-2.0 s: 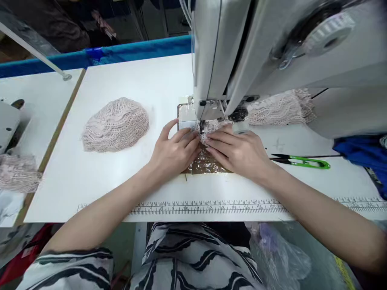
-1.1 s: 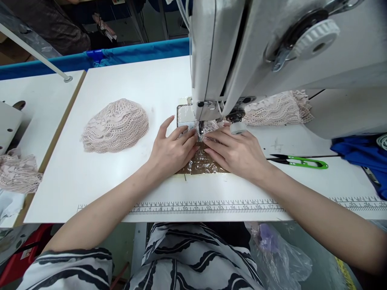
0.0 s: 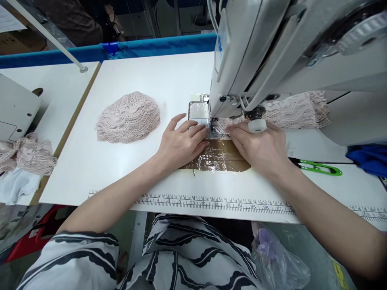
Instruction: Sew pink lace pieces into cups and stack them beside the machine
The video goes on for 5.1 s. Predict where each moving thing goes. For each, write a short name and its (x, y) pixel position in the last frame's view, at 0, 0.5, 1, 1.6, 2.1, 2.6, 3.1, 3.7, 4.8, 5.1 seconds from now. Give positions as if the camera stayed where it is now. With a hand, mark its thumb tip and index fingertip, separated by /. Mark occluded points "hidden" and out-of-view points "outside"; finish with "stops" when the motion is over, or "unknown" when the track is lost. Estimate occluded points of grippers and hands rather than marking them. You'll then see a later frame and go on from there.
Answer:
pink lace piece: (225, 126) (194, 156) (190, 185) (129, 107) (134, 116) (127, 114) stops
pink lace piece: hidden hidden hidden hidden hidden (283, 109) (221, 174) (219, 181) (214, 177) (215, 178)
left hand: (207, 140)/(211, 131) (209, 150)/(201, 148) (184, 189)/(195, 162) (104, 83)/(107, 91) (123, 98)/(130, 92) (209, 143)/(210, 139) (210, 160)/(201, 154) (215, 158)/(204, 153) (206, 151)/(210, 150) (203, 150)/(215, 150)
right hand: (233, 130)/(228, 134) (215, 159)/(218, 155) (192, 185)/(191, 180) (138, 100)/(126, 86) (164, 135)/(152, 128) (269, 113)/(267, 115) (198, 209)/(204, 213) (214, 161)/(216, 154) (217, 156)/(216, 153) (217, 157)/(214, 150)

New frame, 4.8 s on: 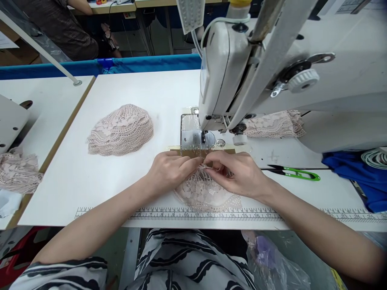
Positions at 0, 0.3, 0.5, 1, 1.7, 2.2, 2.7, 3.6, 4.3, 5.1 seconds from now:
pink lace piece: (206, 188) (206, 188) (205, 188) (204, 189) (204, 190) (211, 179) (215, 177) (211, 173) (211, 171) (207, 161)
left hand: (197, 162)/(201, 161) (194, 161)/(205, 161) (195, 163)/(203, 160) (196, 165)/(195, 172) (201, 171)/(204, 171) (199, 159)/(200, 147) (203, 164)/(208, 157) (203, 157)/(208, 150) (202, 156)/(209, 149) (201, 181)/(194, 170)
right hand: (208, 167)/(206, 165) (208, 168)/(204, 162) (208, 167)/(205, 163) (211, 167)/(205, 166) (214, 180)/(213, 187) (207, 149)/(204, 151) (220, 141)/(223, 142) (214, 150)/(209, 143) (215, 149)/(209, 140) (220, 181)/(218, 178)

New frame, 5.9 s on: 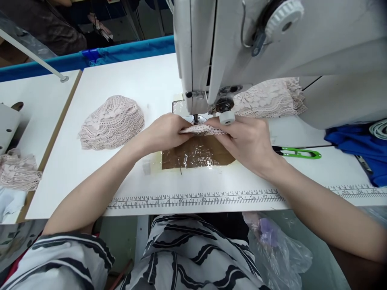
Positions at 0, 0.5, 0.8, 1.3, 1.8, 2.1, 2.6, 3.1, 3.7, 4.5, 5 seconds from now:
pink lace piece: (202, 130) (200, 141) (197, 141) (199, 136) (200, 130) (198, 128) (199, 131) (198, 127) (197, 123) (196, 119) (196, 115)
left hand: (190, 134)/(181, 142) (193, 150)/(192, 152) (192, 154)/(201, 145) (192, 148)/(201, 141) (191, 139)/(201, 132) (189, 139)/(199, 135) (193, 147)/(200, 145) (191, 148)/(202, 144) (194, 141)/(200, 133) (192, 143)/(199, 136) (192, 138)/(200, 133)
right hand: (216, 126)/(204, 124) (214, 148)/(207, 152) (213, 149)/(206, 153) (212, 144)/(206, 148) (214, 134)/(205, 136) (210, 135)/(200, 135) (208, 142)/(202, 146) (210, 141)/(204, 144) (205, 132)/(202, 132) (204, 137)/(199, 132) (205, 132)/(200, 127)

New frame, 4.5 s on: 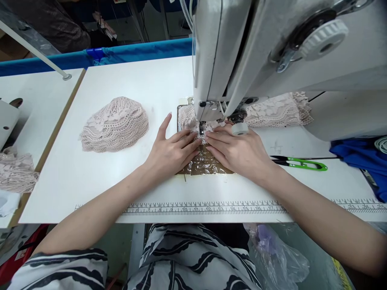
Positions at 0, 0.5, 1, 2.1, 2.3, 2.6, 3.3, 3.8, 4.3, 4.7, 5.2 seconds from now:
pink lace piece: (203, 125) (202, 121) (203, 121) (197, 155) (202, 158) (203, 157) (205, 156) (204, 153) (203, 146) stops
left hand: (197, 149)/(205, 142) (198, 144)/(206, 139) (197, 145)/(206, 140) (194, 144)/(202, 139) (198, 150)/(204, 141) (200, 154)/(206, 142) (202, 153)/(206, 139) (202, 152)/(205, 136) (197, 156)/(198, 156) (197, 161)/(205, 147) (197, 156)/(204, 145)
right hand: (210, 144)/(205, 139) (211, 139)/(205, 133) (210, 140)/(206, 134) (214, 150)/(200, 148) (217, 148)/(207, 143) (219, 144)/(210, 140) (217, 143)/(209, 132) (216, 141)/(208, 125) (204, 175)/(208, 147) (220, 151)/(208, 155) (219, 149)/(207, 153)

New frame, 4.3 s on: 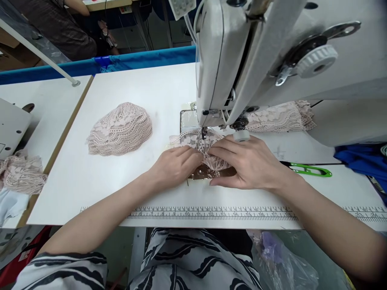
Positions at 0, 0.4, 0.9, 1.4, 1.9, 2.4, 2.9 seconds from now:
pink lace piece: (205, 151) (207, 153) (206, 150) (205, 147) (203, 139) (201, 132) (202, 134)
left hand: (199, 160)/(200, 160) (199, 165)/(207, 151) (199, 160)/(207, 150) (197, 162)/(210, 154) (196, 160)/(208, 154) (198, 153)/(208, 146) (201, 157)/(207, 149)
right hand: (206, 179)/(210, 151) (222, 156)/(210, 160) (221, 154)/(209, 157) (216, 154)/(207, 154) (216, 153)/(208, 153) (214, 149)/(206, 147) (209, 153)/(207, 148)

